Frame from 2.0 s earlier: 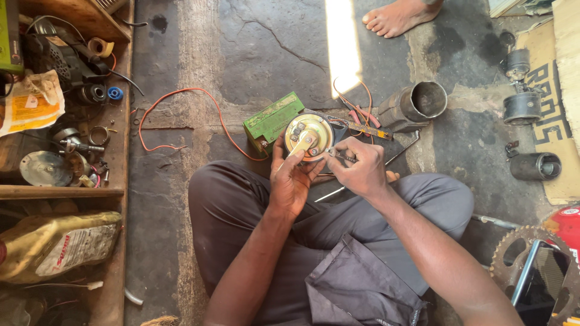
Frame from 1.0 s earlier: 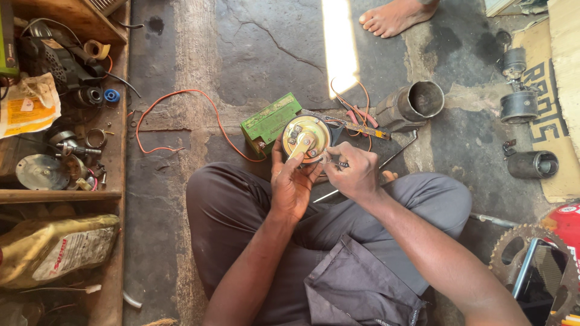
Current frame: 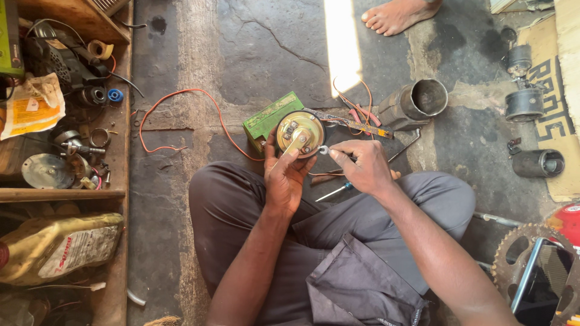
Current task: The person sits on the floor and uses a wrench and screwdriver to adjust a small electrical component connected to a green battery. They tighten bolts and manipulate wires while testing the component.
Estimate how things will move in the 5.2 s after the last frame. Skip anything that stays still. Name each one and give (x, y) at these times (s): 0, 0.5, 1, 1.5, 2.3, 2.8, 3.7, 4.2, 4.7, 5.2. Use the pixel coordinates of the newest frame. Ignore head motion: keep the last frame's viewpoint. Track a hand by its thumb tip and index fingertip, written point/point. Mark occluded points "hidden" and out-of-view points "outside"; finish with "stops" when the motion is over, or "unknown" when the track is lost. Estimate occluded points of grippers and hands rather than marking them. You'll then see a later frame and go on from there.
small silver wrench: (337, 153) (339, 156) (327, 169) (336, 156) (331, 156) (320, 171) (323, 165) (331, 157) (320, 165) (326, 160)
left hand: (293, 152)/(278, 127) (300, 155)/(287, 124) (292, 151)/(279, 128) (294, 152)/(279, 126) (287, 149)/(273, 128) (293, 153)/(280, 130) (283, 150)/(271, 129) stops
right hand: (334, 152)/(332, 148) (336, 156)/(335, 153) (325, 166)/(320, 168) (337, 156)/(332, 151) (337, 158)/(335, 159) (318, 179)/(324, 181) (324, 171)/(324, 171) (337, 160)/(335, 156) (322, 171)/(323, 173) (327, 167)/(327, 166)

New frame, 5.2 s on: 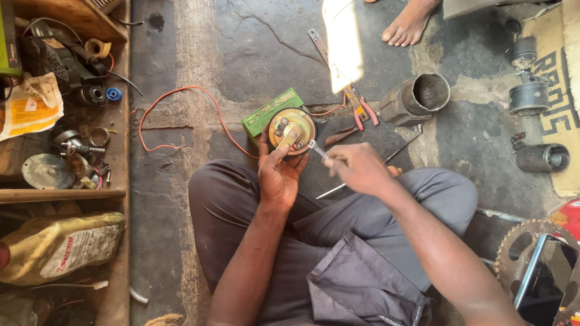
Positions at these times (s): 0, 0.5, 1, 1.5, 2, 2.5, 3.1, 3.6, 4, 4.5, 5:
round brass horn with bracket: (292, 131) (285, 130) (293, 131) (289, 132) (295, 133) (292, 132) (280, 133) (294, 137) (298, 137) (302, 140) (295, 139)
small silver wrench: (325, 157) (321, 157) (325, 159) (327, 155) (329, 159) (317, 165) (319, 159) (326, 160) (326, 168) (323, 176) (311, 176)
left hand: (284, 147)/(271, 125) (278, 144)/(265, 124) (285, 146)/(272, 124) (282, 144)/(270, 124) (288, 149)/(275, 126) (287, 143)/(273, 124) (278, 140)/(260, 124) (285, 139)/(276, 122) (285, 141)/(279, 122) (292, 144)/(283, 124) (280, 142)/(275, 130)
right hand: (327, 163)/(326, 162) (322, 162)/(324, 164) (321, 165)/(327, 166) (326, 159)/(329, 157) (328, 164)/(334, 168) (312, 174)/(315, 178) (321, 165)/(319, 168) (329, 163)/(330, 163) (324, 169)/(329, 176) (320, 181)/(320, 182) (307, 176)/(303, 174)

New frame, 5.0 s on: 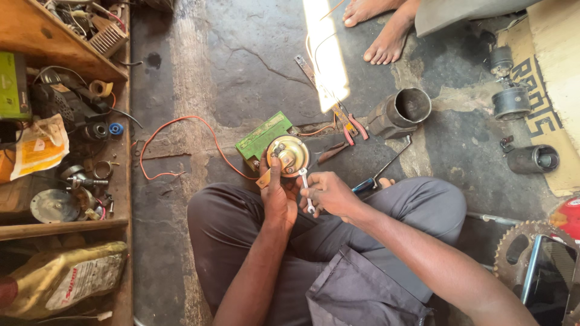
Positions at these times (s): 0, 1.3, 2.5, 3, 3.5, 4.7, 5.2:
small silver wrench: (306, 190) (319, 176) stops
left hand: (274, 160)/(269, 148) (286, 158)/(273, 141) (277, 160)/(264, 148) (286, 160)/(272, 146) (294, 162)/(279, 145) (278, 161)/(266, 152) (283, 159)/(271, 147)
right hand: (302, 191)/(298, 189) (317, 178)/(316, 183) (312, 170)/(310, 176) (315, 173)/(318, 176) (316, 173)/(321, 183) (312, 169)/(310, 178) (314, 171)/(316, 182)

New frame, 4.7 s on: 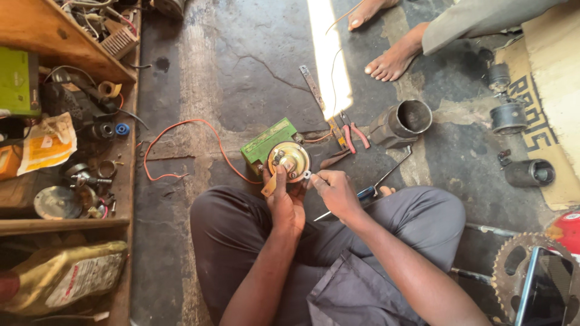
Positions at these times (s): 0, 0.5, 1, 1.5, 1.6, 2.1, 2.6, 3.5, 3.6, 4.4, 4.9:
round brass horn with bracket: (288, 162) (292, 162) (294, 163) (298, 164) (297, 164) (300, 160) (302, 159) (325, 162) (328, 169) (285, 169) (284, 169)
small silver wrench: (318, 179) (322, 182) (321, 183) (321, 184) (321, 182) (323, 179) (323, 179) (360, 152) (361, 156) (327, 169) (329, 179)
left hand: (280, 169)/(268, 159) (285, 167)/(274, 155) (286, 169)/(276, 157) (286, 171)/(277, 160) (286, 172)/(277, 160) (290, 171)/(278, 158) (292, 171)/(279, 158) (319, 186)/(303, 157) (319, 186)/(317, 163) (269, 165)/(283, 163) (270, 165)/(282, 163)
right hand: (313, 178)/(311, 186) (316, 179)/(317, 190) (315, 180)/(312, 194) (318, 174)/(321, 192) (319, 173)/(322, 191) (322, 173)/(323, 189) (323, 172)/(322, 189) (345, 157)/(344, 160) (343, 162)/(348, 165) (329, 172)/(324, 168) (324, 175)/(319, 175)

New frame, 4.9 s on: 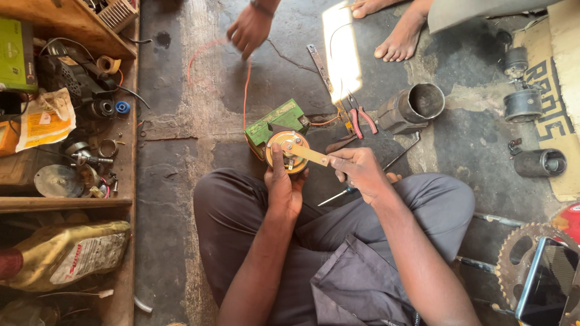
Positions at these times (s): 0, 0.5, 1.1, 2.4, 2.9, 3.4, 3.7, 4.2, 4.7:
round brass horn with bracket: (288, 152) (290, 152) (289, 151) (286, 152) (281, 152) (280, 151) (277, 151) (274, 151) (283, 151)
small silver wrench: (335, 163) (316, 181) (335, 161) (332, 161) (311, 180) (314, 176) (313, 174) (320, 171) (331, 163)
left hand: (274, 147)/(286, 146) (276, 149)/(290, 144) (276, 147)/(287, 141) (275, 146)/(284, 142) (271, 150)/(279, 143) (268, 149)/(281, 143) (265, 148)/(276, 143) (263, 147)/(273, 143) (272, 145)/(282, 141)
right hand: (331, 159)/(325, 158) (313, 177)/(311, 183) (329, 154)/(325, 153) (326, 161)/(321, 162) (309, 176)/(305, 176) (311, 173)/(304, 168) (312, 175)/(307, 172) (319, 170)/(315, 174) (333, 162)/(329, 163)

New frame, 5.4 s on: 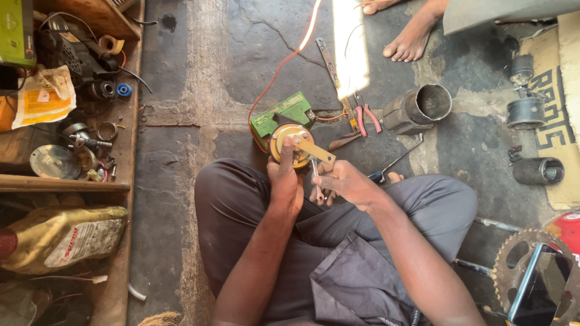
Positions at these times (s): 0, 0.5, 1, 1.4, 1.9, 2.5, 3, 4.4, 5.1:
round brass horn with bracket: (292, 146) (290, 145) (294, 147) (294, 146) (290, 147) (286, 146) (292, 147) (287, 144) (280, 152)
small silver wrench: (317, 179) (333, 162) (337, 162) (339, 174) (315, 179) (329, 162) (337, 177) (313, 179) (322, 175)
left hand: (285, 141)/(293, 134) (281, 138)/(288, 135) (285, 138)/(295, 137) (284, 139)/(296, 138) (282, 141)/(289, 134) (277, 139)/(283, 136) (284, 137)/(292, 136) (273, 139)/(283, 134) (262, 152)/(276, 145)
right hand: (315, 179)/(315, 183) (336, 160)/(329, 166) (339, 159)/(334, 164) (330, 165)/(327, 175) (312, 176)/(312, 182) (329, 163)/(323, 169) (330, 170)/(326, 175) (313, 183)/(308, 179) (326, 181)/(323, 176)

